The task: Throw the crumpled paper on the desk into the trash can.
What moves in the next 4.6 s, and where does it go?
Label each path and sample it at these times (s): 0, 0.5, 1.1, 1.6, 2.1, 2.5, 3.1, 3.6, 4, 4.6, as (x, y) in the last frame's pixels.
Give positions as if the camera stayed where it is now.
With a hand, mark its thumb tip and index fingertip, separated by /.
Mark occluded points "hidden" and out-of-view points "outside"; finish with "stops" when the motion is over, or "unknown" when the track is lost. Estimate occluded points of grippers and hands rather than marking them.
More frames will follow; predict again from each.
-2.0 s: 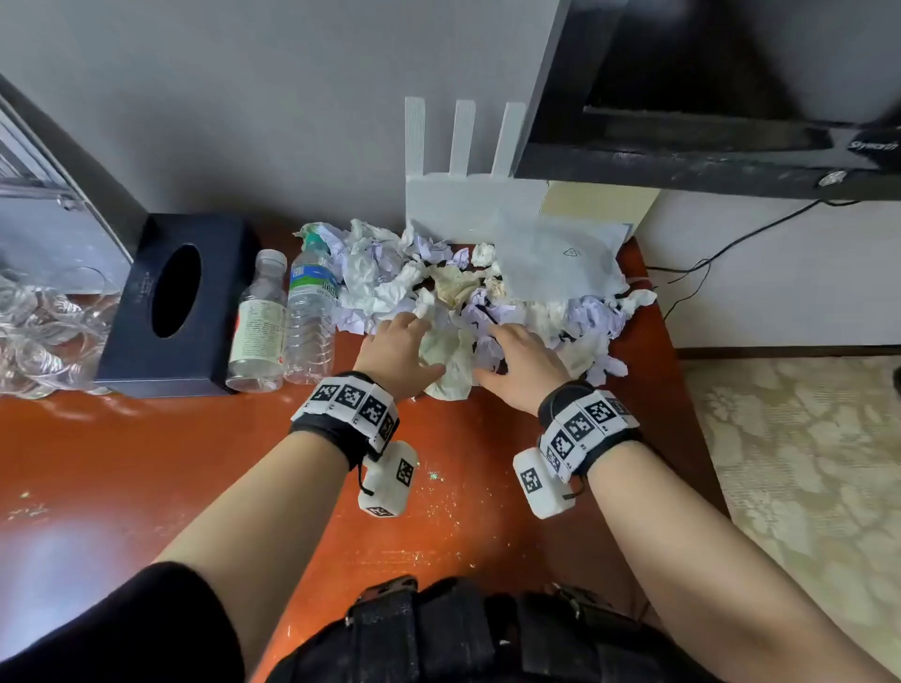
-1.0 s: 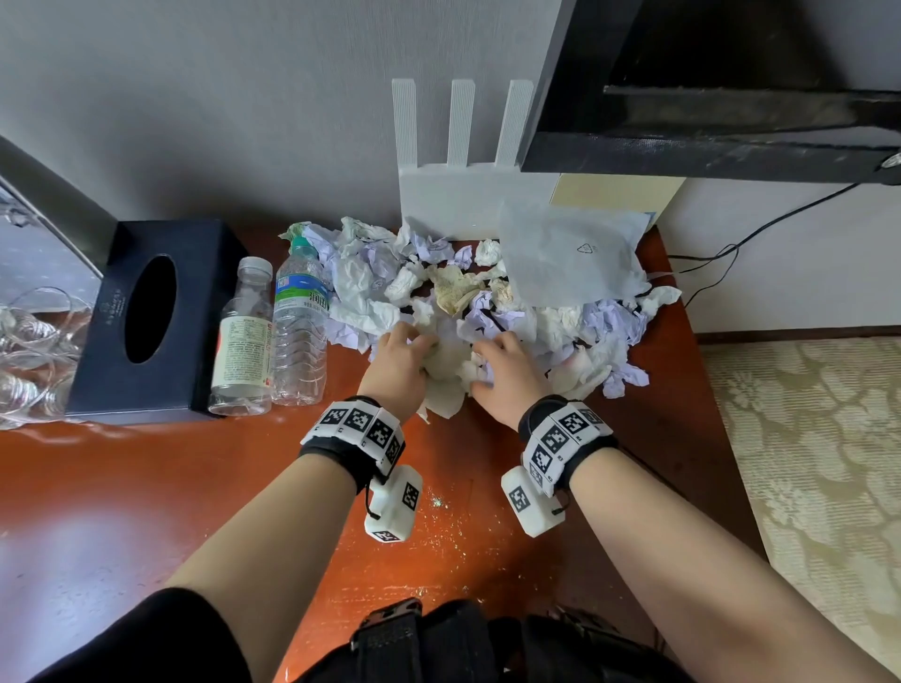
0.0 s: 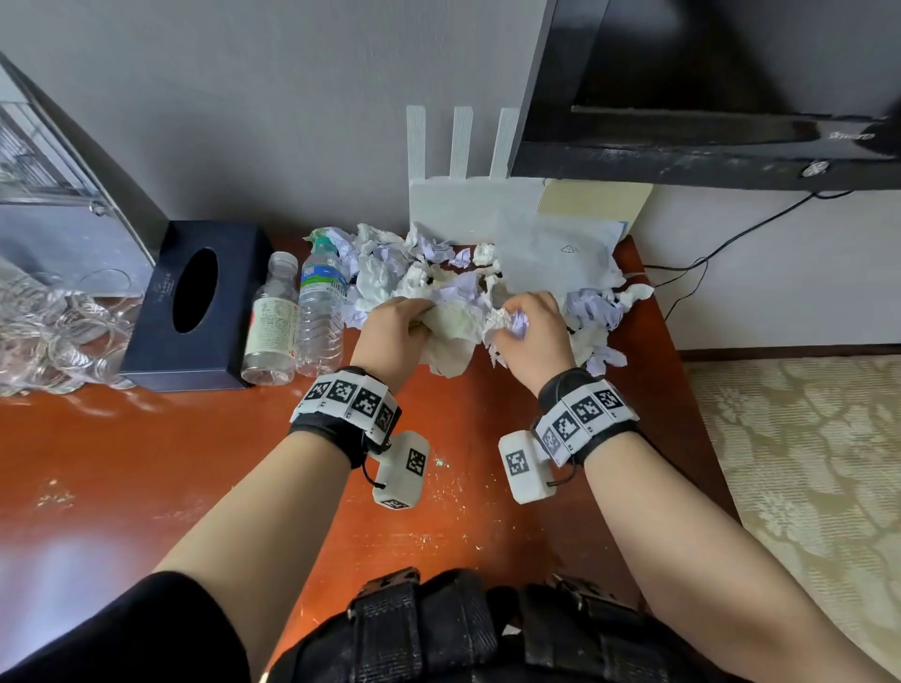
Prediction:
pale green and lavender crumpled paper: (450, 327) (441, 348) (387, 417) (403, 453) (526, 553) outside outside outside outside outside
white and lavender paper wad: (504, 327) (501, 353) (435, 445) (446, 511) (594, 676) outside outside outside outside outside
left hand: (413, 327)/(431, 305) (392, 350)/(418, 327) (318, 423)/(352, 401) (325, 466)/(364, 448) (467, 590)/(505, 574) outside outside outside outside outside
right hand: (495, 329)/(503, 310) (493, 356)/(501, 335) (425, 452)/(436, 424) (441, 518)/(453, 486) outside/(597, 659) outside outside outside outside outside

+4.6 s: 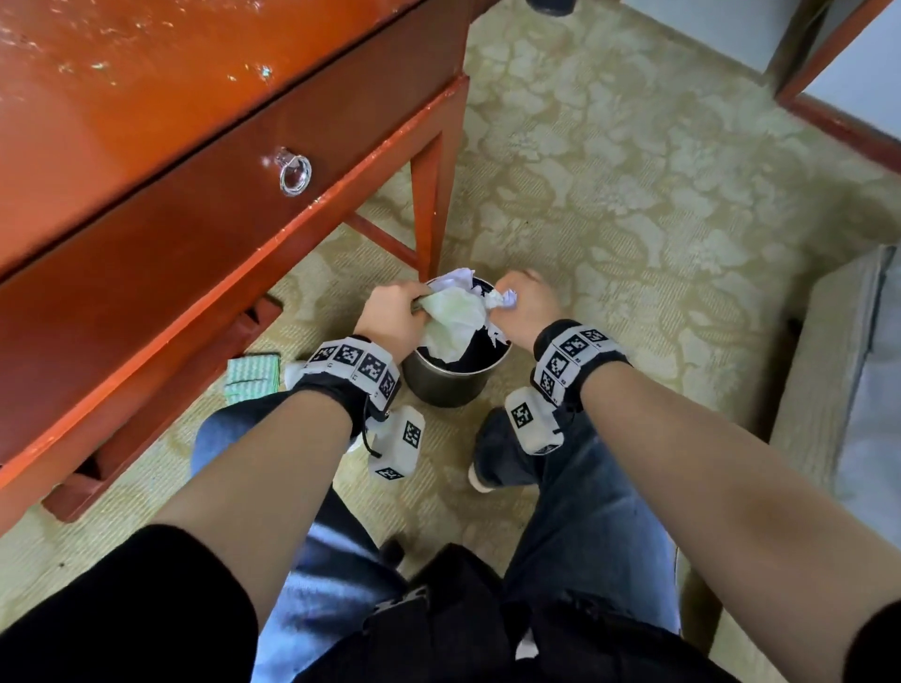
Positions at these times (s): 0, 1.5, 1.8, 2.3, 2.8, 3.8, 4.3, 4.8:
pale green and lavender crumpled paper: (450, 314) (447, 346) stops
left hand: (419, 307)/(433, 300) (445, 304)/(440, 288) (448, 302)/(443, 288) (425, 343)/(423, 323) (398, 373)/(400, 357) (411, 164)/(420, 172) outside outside
right hand: (494, 306)/(495, 301) (491, 317)/(500, 306) (485, 308)/(492, 290) (478, 369)/(474, 342) (461, 388)/(459, 367) (470, 157)/(465, 163) outside outside

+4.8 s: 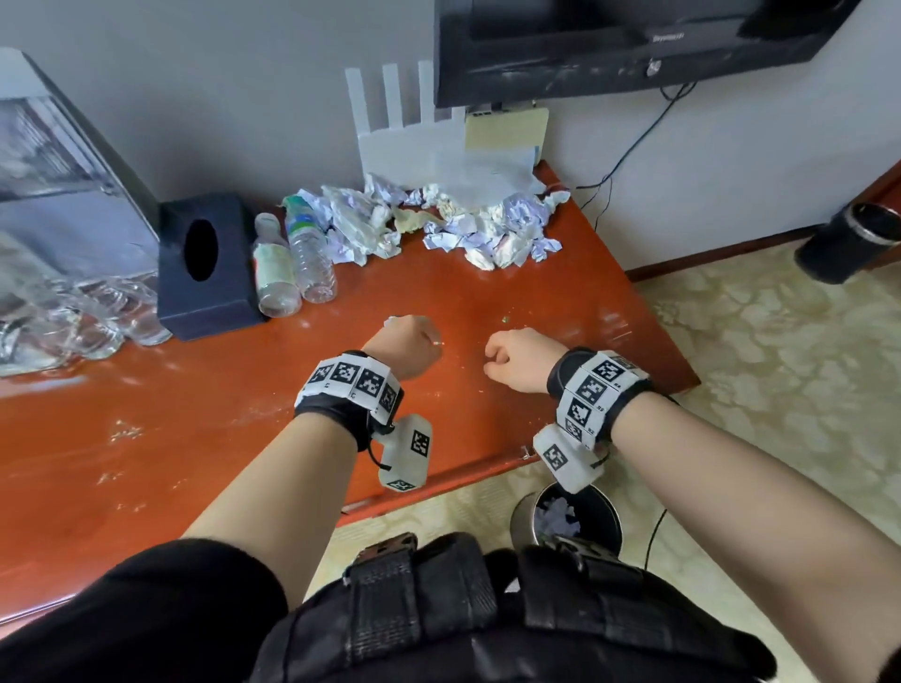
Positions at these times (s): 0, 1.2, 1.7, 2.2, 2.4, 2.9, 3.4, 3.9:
small white crumpled paper: (404, 329) (404, 329) (401, 304) (412, 259) (425, 231) (451, 245) (452, 250) (450, 233)
white crumpled paper wad: (486, 255) (486, 255) (472, 258) (489, 242) (502, 248) (505, 257) (507, 257) (517, 235)
left hand: (432, 344)/(439, 346) (413, 338)/(405, 295) (396, 299)/(404, 298) (408, 249)/(416, 257) (419, 226)/(427, 226) (449, 255)/(453, 230) (448, 245)/(451, 244) (443, 231)/(446, 233)
right hand: (485, 363)/(485, 353) (477, 268)/(480, 241) (476, 263)/(473, 247) (487, 241)/(483, 231) (506, 240)/(503, 229) (503, 256)/(501, 246) (504, 257)/(504, 245) (521, 237)/(510, 225)

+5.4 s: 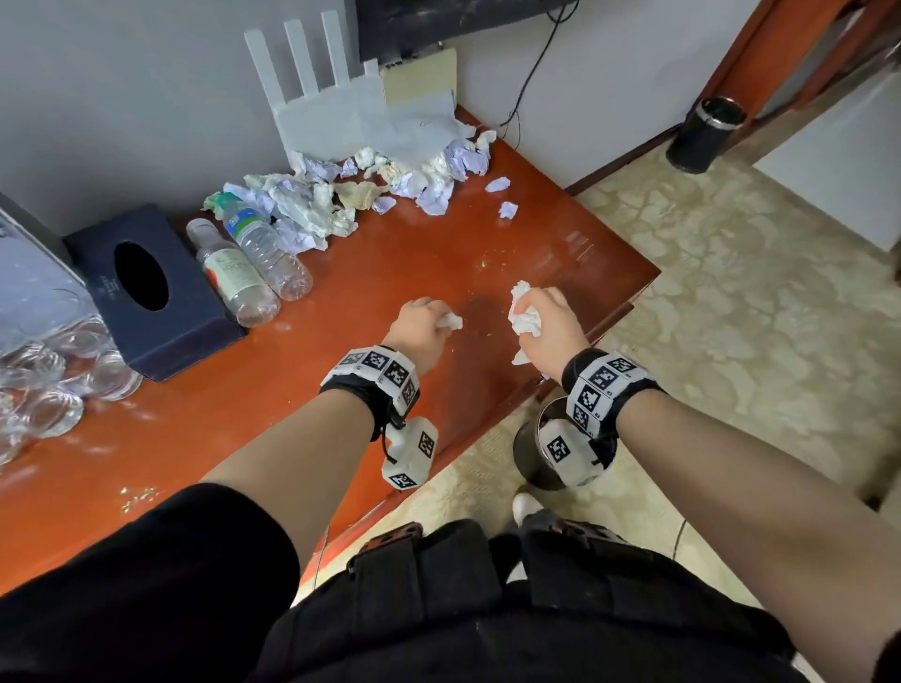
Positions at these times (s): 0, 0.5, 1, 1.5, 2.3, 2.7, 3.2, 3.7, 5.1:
small white crumpled paper: (450, 321) (515, 332) (630, 367) (611, 426) (584, 470) (585, 442) (580, 424) (586, 434) hidden
white crumpled paper wad: (524, 315) (592, 337) (689, 375) (664, 422) (626, 467) (617, 443) (606, 441) hidden hidden
left hand: (443, 320)/(449, 318) (509, 331)/(516, 333) (625, 367)/(626, 363) (607, 426)/(603, 418) (579, 470)/(578, 463) (581, 443)/(578, 434) (583, 428)/(572, 425) (578, 433)/(578, 433) (585, 504)/(580, 483)
right hand: (532, 331)/(515, 315) (600, 355)/(584, 337) (695, 391)/(679, 375) (671, 435)/(658, 421) (628, 479)/(620, 465) (614, 449)/(609, 447) (601, 445)/(604, 436) (600, 438)/(604, 429) (607, 518)/(606, 489)

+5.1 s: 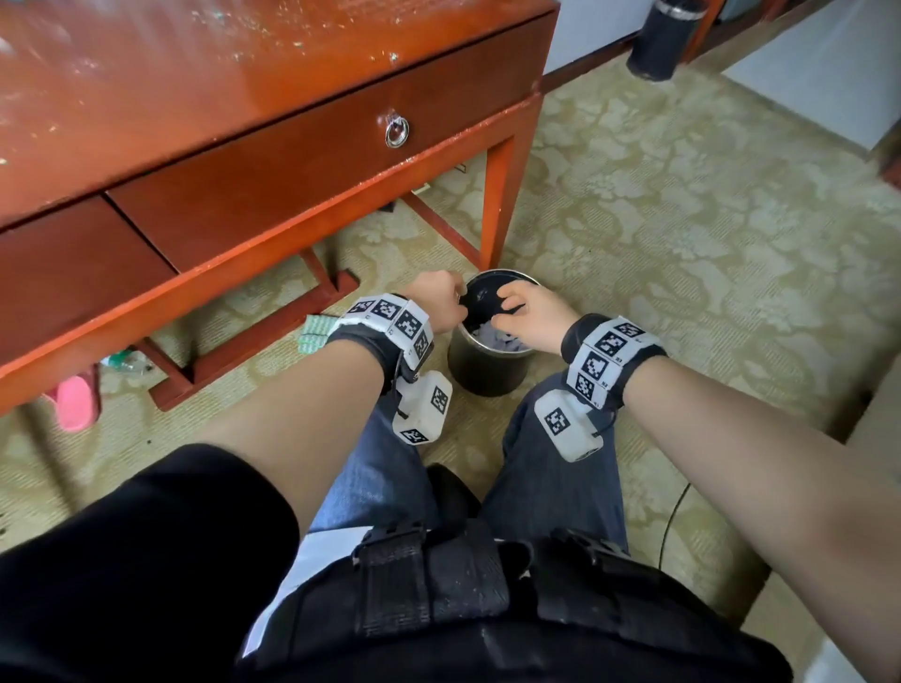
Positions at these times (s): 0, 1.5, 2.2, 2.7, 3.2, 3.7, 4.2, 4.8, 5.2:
left hand: (463, 303)/(460, 286) outside/(406, 10) outside outside outside outside outside outside outside
right hand: (492, 318)/(497, 291) outside outside outside outside outside outside outside outside

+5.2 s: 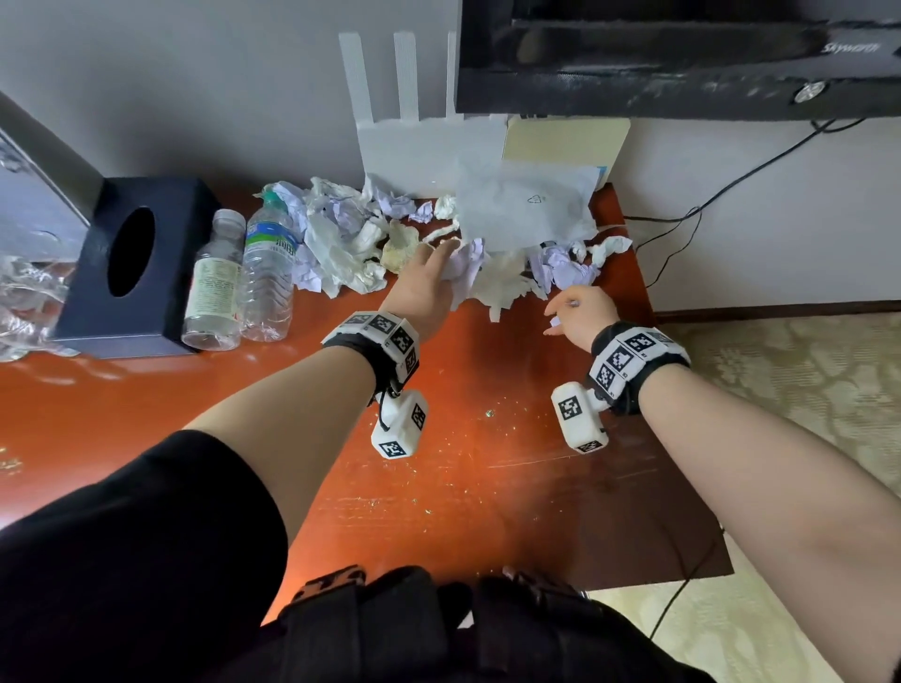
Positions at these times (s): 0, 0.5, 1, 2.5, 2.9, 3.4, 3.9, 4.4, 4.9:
lavender and cream crumpled paper: (463, 268) (428, 251) (438, 269) (417, 277) (370, 310) (341, 391) (408, 433) (650, 623) outside
ragged white tissue bunch: (501, 282) (475, 290) (471, 297) (463, 301) (410, 359) (357, 457) (446, 536) outside outside
small lavender paper scrap: (556, 321) hidden hidden hidden hidden (518, 342) stops
left hand: (439, 280)/(453, 242) (401, 263)/(418, 227) (445, 293)/(430, 244) (386, 289)/(389, 282) (323, 332)/(333, 317) (284, 416)/(295, 399) (357, 470)/(367, 447) (613, 660)/(632, 651) outside/(628, 675)
right hand: (568, 312)/(549, 319) (517, 290)/(506, 269) (461, 317)/(497, 280) (509, 309)/(496, 285) (460, 361)/(454, 334) (418, 458)/(417, 429) (496, 531)/(498, 493) outside outside

